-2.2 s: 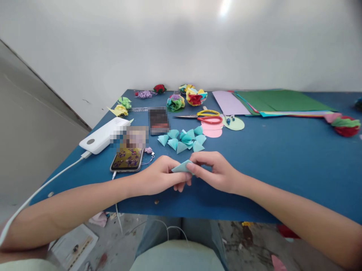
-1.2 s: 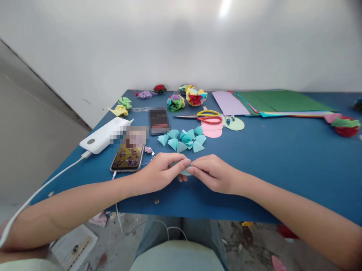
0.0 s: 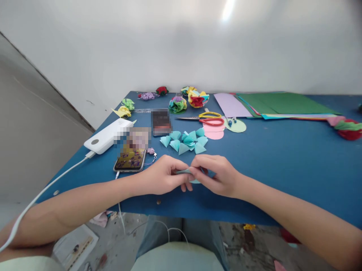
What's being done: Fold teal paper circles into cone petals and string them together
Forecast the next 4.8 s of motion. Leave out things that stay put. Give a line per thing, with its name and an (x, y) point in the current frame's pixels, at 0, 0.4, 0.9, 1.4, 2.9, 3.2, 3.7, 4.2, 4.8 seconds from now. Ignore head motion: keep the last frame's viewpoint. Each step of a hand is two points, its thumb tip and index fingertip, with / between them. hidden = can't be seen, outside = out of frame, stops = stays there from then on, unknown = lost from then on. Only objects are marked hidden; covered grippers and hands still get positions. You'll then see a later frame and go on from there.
teal paper petal: (189, 174) (188, 167) (187, 159) (189, 153) (189, 158) (189, 158) (189, 159) (190, 167) (189, 165)
left hand: (196, 178)/(195, 185) (196, 170)/(193, 180) (189, 159)/(189, 158) (183, 149)/(184, 146) (184, 159)/(191, 159) (186, 162)/(191, 159) (187, 163)/(187, 167) (188, 168)/(178, 175) (186, 164)/(181, 173)
right hand: (194, 172)/(196, 177) (195, 165)/(209, 174) (203, 161)/(192, 160) (201, 157)/(194, 155) (194, 156)/(196, 157) (194, 157)/(196, 157) (194, 158)/(196, 158) (193, 162)/(194, 163) (193, 161)/(193, 163)

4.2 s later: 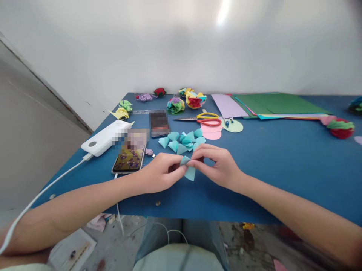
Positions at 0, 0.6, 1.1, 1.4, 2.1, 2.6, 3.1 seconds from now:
teal paper petal: (188, 168) (187, 165) (188, 164) (187, 162) (186, 161) (185, 159) (184, 157)
left hand: (187, 168)/(176, 176) (184, 165)/(179, 174) (188, 167)/(184, 178) (189, 166)/(184, 177) (188, 161)/(177, 171) (189, 160)/(180, 173) (189, 164)/(182, 176)
right hand: (191, 162)/(193, 164) (191, 162)/(191, 164) (190, 160)/(194, 167) (190, 162)/(202, 176) (198, 166)/(190, 164) (191, 160)/(193, 165) (191, 162)/(192, 167)

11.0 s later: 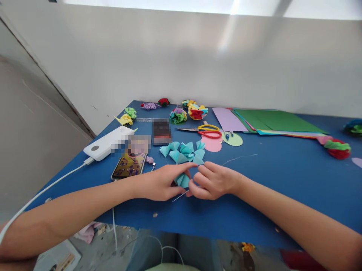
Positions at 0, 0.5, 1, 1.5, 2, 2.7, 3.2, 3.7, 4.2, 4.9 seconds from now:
teal paper petal: (182, 180) (182, 177) (186, 160) (185, 159) (183, 163) (180, 156) stops
thin white thread: (223, 164) (227, 161) (234, 163) hidden hidden hidden (239, 166) (243, 164) (236, 160) (232, 160)
left hand: (185, 189)/(201, 166) (187, 187)/(196, 160) (189, 169)/(182, 177) (188, 162)/(182, 172) (189, 171)/(182, 175) (186, 163)/(185, 172) (186, 165)/(184, 175) (185, 168)/(184, 177) (185, 167)/(184, 176) (186, 165)/(183, 173)
right hand: (191, 193)/(192, 183) (194, 178)/(195, 175) (194, 169)/(196, 167) (192, 171)/(190, 165) (194, 178)/(189, 170) (193, 171)/(190, 164) (195, 181)/(189, 170) (195, 183)/(187, 171) (193, 177)/(187, 167) (192, 174)/(189, 165)

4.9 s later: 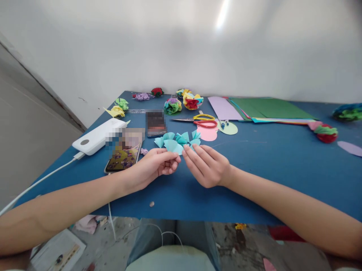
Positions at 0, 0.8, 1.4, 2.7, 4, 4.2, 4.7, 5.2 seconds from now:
thin white thread: (226, 148) (224, 147) (224, 149) (218, 149) hidden hidden hidden hidden
left hand: (180, 155)/(178, 163) (180, 154)/(179, 162) (181, 154)/(177, 163) (175, 158)/(170, 162) (175, 161)/(185, 157) (176, 160)/(182, 157) (177, 161)/(181, 158) (179, 162)/(181, 159)

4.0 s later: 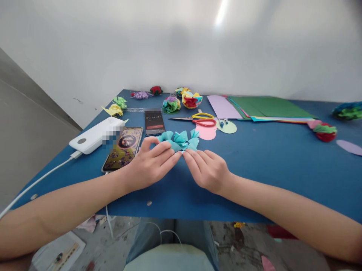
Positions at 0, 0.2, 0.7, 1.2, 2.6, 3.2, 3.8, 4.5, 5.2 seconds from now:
left hand: (174, 160)/(183, 156) (174, 159)/(180, 156) (175, 160)/(180, 157) (177, 161)/(180, 158) (176, 161)/(179, 158) (175, 162)/(179, 159) (174, 161)/(179, 157) (174, 161)/(177, 156) (175, 160)/(175, 159)

